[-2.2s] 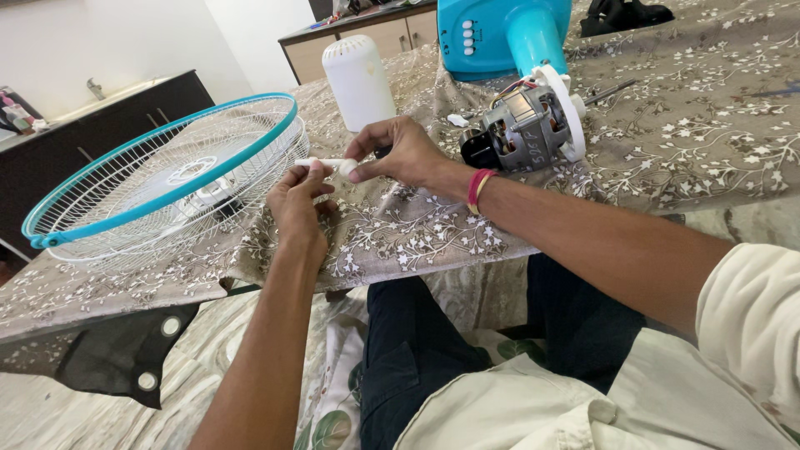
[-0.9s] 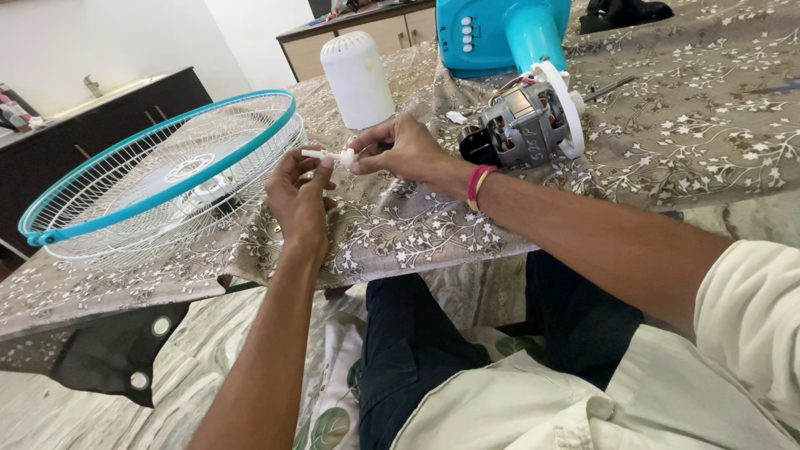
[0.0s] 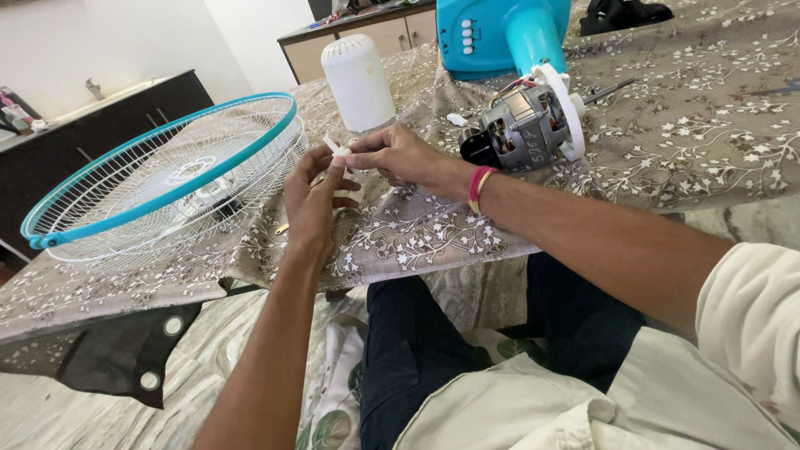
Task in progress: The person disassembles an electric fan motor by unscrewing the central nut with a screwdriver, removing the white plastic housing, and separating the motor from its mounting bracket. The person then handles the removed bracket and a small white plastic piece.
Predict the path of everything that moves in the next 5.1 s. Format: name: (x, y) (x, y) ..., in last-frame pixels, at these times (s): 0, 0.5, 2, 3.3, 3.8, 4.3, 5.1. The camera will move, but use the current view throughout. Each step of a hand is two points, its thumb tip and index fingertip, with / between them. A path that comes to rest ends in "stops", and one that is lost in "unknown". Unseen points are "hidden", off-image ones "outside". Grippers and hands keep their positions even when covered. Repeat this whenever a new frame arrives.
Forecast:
white plastic gear shaft: (338, 150) (334, 154) (346, 167) (341, 166) (341, 159) (334, 157) (308, 159)
black gearbox cover plate: (384, 153) (389, 154) (362, 153) (354, 157) (350, 155) (347, 165) (323, 170)
left hand: (339, 162)/(333, 147) (329, 162)/(332, 145) (345, 174)/(338, 174) (342, 168)/(335, 165) (337, 159)/(337, 160) (334, 157)/(329, 162) (306, 166)/(307, 175)
right hand: (348, 160)/(347, 160) (386, 134)/(372, 145) (379, 156)/(354, 127) (356, 151)/(355, 149) (353, 153)/(352, 146) (361, 161)/(348, 144) (377, 156)/(380, 155)

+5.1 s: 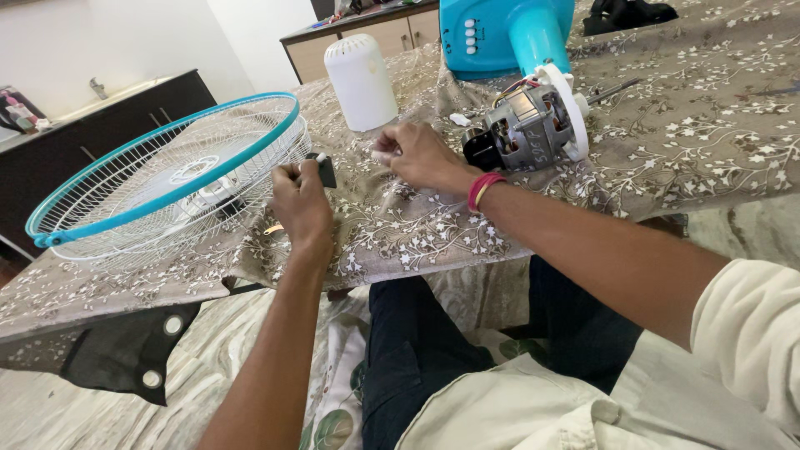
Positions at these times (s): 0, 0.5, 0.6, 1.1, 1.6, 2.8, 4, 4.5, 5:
white plastic gear shaft: (310, 159) (324, 167) (324, 167) (339, 157) (347, 157) (354, 156) (337, 155) (341, 159) (340, 162)
black gearbox cover plate: (325, 170) (341, 171) (341, 171) (354, 157) (361, 155) (363, 152) (350, 154) (358, 165) (356, 166)
white plastic oscillation knob pin: (381, 155) (362, 148) (363, 149) (368, 141) (373, 133) (377, 125) (365, 139) (368, 152) (374, 149)
left hand: (308, 166)/(309, 175) (330, 162)/(321, 171) (334, 161)/(321, 170) (325, 158)/(335, 170) (341, 165)/(339, 161) (351, 165)/(352, 166) (329, 160)/(332, 168) stops
right hand: (379, 156)/(382, 155) (357, 156)/(357, 149) (356, 156)/(356, 149) (362, 137)/(366, 143) (365, 130)/(363, 136) (362, 130)/(367, 119) (367, 118)/(370, 135) (363, 145)/(363, 150) (363, 156)/(360, 147)

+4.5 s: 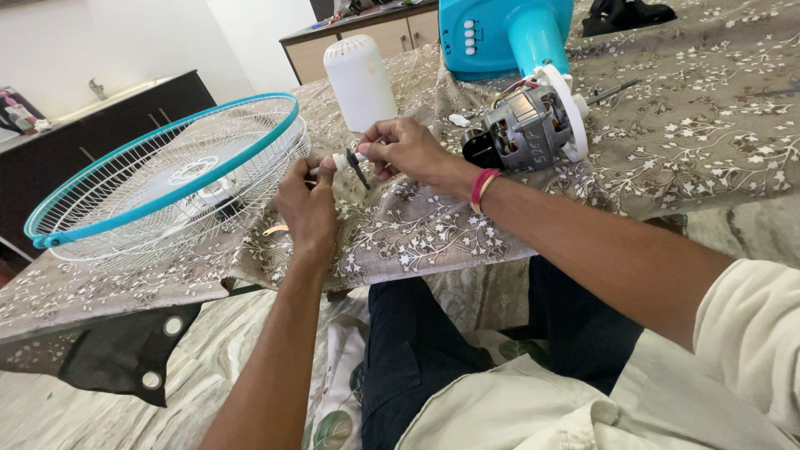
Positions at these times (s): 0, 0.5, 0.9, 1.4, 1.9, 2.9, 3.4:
black gearbox cover plate: (356, 166) (355, 168) (354, 168) (353, 169) (355, 171) (354, 170) (357, 150)
white plastic oscillation knob pin: (366, 154) (372, 150) (371, 156) (364, 156) (370, 158) (370, 157) (370, 134)
left hand: (330, 161)/(329, 170) (327, 160)/(331, 174) (329, 164)/(328, 172) (324, 161)/(332, 177) (329, 165)/(330, 173) (327, 161)/(331, 175) (344, 165)/(349, 173)
right hand: (361, 147)/(362, 152) (361, 158)/(358, 149) (366, 138)/(371, 160) (365, 157)/(364, 150) (367, 143)/(378, 168) (365, 142)/(375, 167) (369, 137)/(364, 135)

